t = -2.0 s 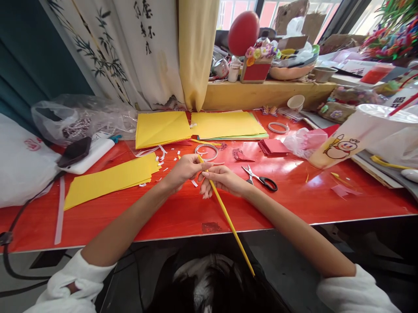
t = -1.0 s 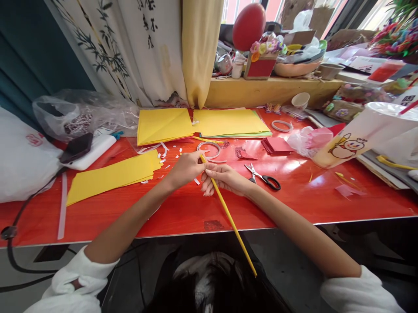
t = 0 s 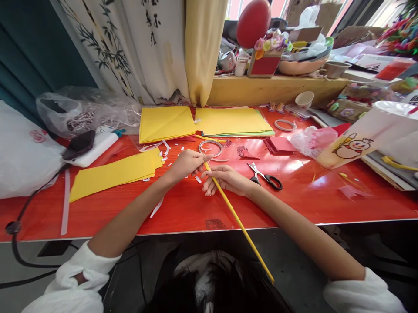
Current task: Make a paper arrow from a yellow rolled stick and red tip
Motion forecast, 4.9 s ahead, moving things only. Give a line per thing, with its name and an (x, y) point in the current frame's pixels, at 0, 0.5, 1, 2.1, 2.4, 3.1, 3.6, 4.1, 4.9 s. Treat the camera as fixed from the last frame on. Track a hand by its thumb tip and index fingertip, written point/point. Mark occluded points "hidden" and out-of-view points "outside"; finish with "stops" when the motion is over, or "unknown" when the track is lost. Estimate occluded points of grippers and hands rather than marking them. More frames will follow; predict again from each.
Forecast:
yellow rolled paper stick: (239, 222) (301, 237) (290, 236) (275, 244) (271, 243) (270, 245) (270, 245) (270, 245) (269, 241)
red paper arrow tip: (248, 153) (249, 152) (259, 159) (238, 183) (237, 182) (240, 182) (240, 182) (240, 182) (241, 176)
left hand: (213, 156)/(203, 169) (246, 150)/(241, 152) (251, 166)/(253, 163) (239, 179)/(239, 184) (238, 178)/(239, 181) (239, 181)/(241, 182) (240, 181)/(241, 183) (240, 181)/(241, 182) (239, 169)/(238, 173)
right hand: (208, 171)/(203, 177) (252, 176)/(248, 185) (260, 181)/(257, 186) (246, 191)/(247, 202) (243, 190)/(243, 200) (241, 189)/(241, 199) (241, 189)/(240, 198) (240, 189)/(240, 198) (244, 184)/(241, 189)

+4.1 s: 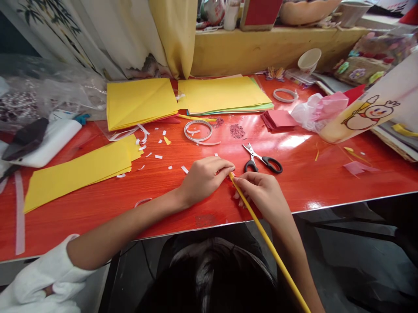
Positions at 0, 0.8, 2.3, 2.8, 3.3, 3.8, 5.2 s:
yellow rolled paper stick: (269, 243) (269, 240) (266, 242) (259, 231) (256, 231) (255, 233) (245, 233)
red paper arrow tip: (232, 173) (233, 166) (222, 163) (226, 158) (222, 157) (219, 161) (226, 178)
left hand: (233, 169)/(235, 170) (230, 155)/(230, 160) (239, 163)/(229, 171) (231, 147)/(229, 169) (239, 165)/(228, 172) (233, 160)/(227, 165) (227, 160)/(221, 168)
right hand: (234, 178)/(234, 189) (238, 172)/(234, 179) (232, 189)/(230, 195) (232, 184)/(235, 187) (228, 188)/(231, 199) (225, 189)/(232, 204) (227, 186)/(226, 190)

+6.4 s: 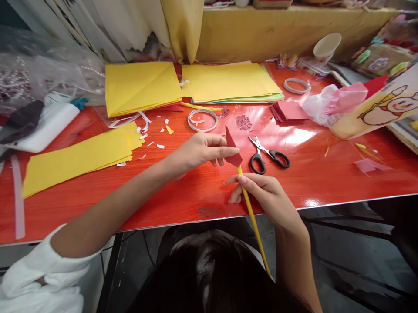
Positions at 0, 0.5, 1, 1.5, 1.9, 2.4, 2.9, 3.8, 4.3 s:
yellow rolled paper stick: (253, 221) (258, 229) (257, 228) (257, 227) (258, 228) (260, 201) (252, 187) stops
red paper arrow tip: (232, 150) (229, 153) (230, 160) (230, 161) (231, 157) (232, 127) hidden hidden (230, 125)
thin white tape roll: (202, 119) (202, 119) (202, 119) (202, 119) (202, 119) (202, 121) (204, 122) (294, 135) (381, 248)
left hand: (241, 151)/(234, 158) (235, 145)/(227, 139) (230, 162)/(229, 156) (229, 163)/(230, 161) (230, 161)/(232, 163) (192, 130)/(193, 128) (188, 118)/(191, 123) (268, 156)/(288, 127) (408, 295)/(386, 288)
right hand: (239, 178)/(226, 184) (236, 176)/(228, 181) (236, 175)/(225, 174) (234, 176)/(224, 170) (234, 174)/(226, 169) (233, 138)/(233, 125) (216, 131)/(214, 113) unknown

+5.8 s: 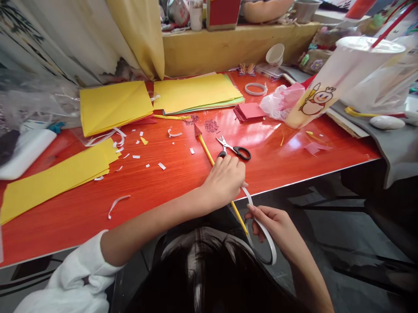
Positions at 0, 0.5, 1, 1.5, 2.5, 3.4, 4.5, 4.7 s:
thin white tape roll: (261, 239) (254, 230) (256, 233) (253, 236) (272, 253) (270, 251) (265, 252) (270, 268)
black-handled scissors: (231, 149) (231, 149) (231, 149) (230, 149) hidden hidden (280, 196) (288, 190)
left hand: (246, 180)/(239, 175) (279, 286)/(259, 277) (270, 234)/(259, 243) (268, 236)/(259, 244) (285, 243)/(272, 256) (285, 242)/(272, 255) (277, 242)/(267, 254) (292, 275)/(273, 279)
right hand: (248, 206)/(247, 221) (256, 218)/(255, 196) (283, 196)/(279, 190) (233, 156)/(238, 151) unknown

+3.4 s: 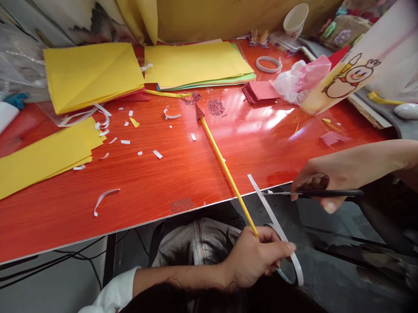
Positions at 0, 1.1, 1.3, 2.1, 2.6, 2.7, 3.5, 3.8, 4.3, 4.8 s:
thin white tape roll: (285, 256) (276, 254) (280, 270) (175, 171) (123, 157) (129, 134) (120, 136) stops
black-handled scissors: hidden (299, 194) (308, 188) (340, 168) (280, 136) stops
short strip of white tape: hidden hidden (254, 184) (254, 184) (254, 184) (254, 184) (251, 177) (254, 168) (264, 157) (255, 165)
left hand: (304, 247)/(285, 258) (291, 244)/(277, 255) (306, 280)/(282, 281) (181, 195)/(187, 212) (118, 134)/(90, 146) (120, 133)/(93, 122) (227, 163)/(221, 162) (259, 176)/(253, 167) (263, 161)/(250, 169) (256, 172)/(232, 176)

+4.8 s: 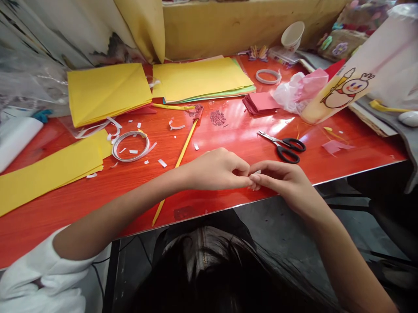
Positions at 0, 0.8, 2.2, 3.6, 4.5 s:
left hand: (256, 182)/(233, 186) (247, 177)/(238, 181) (179, 131)/(180, 130) (201, 181)/(225, 163) (200, 178)/(223, 164)
right hand: (254, 179)/(249, 177) (250, 179)/(249, 187) (217, 159)/(220, 162) (215, 152)/(214, 151) (216, 151)/(212, 156)

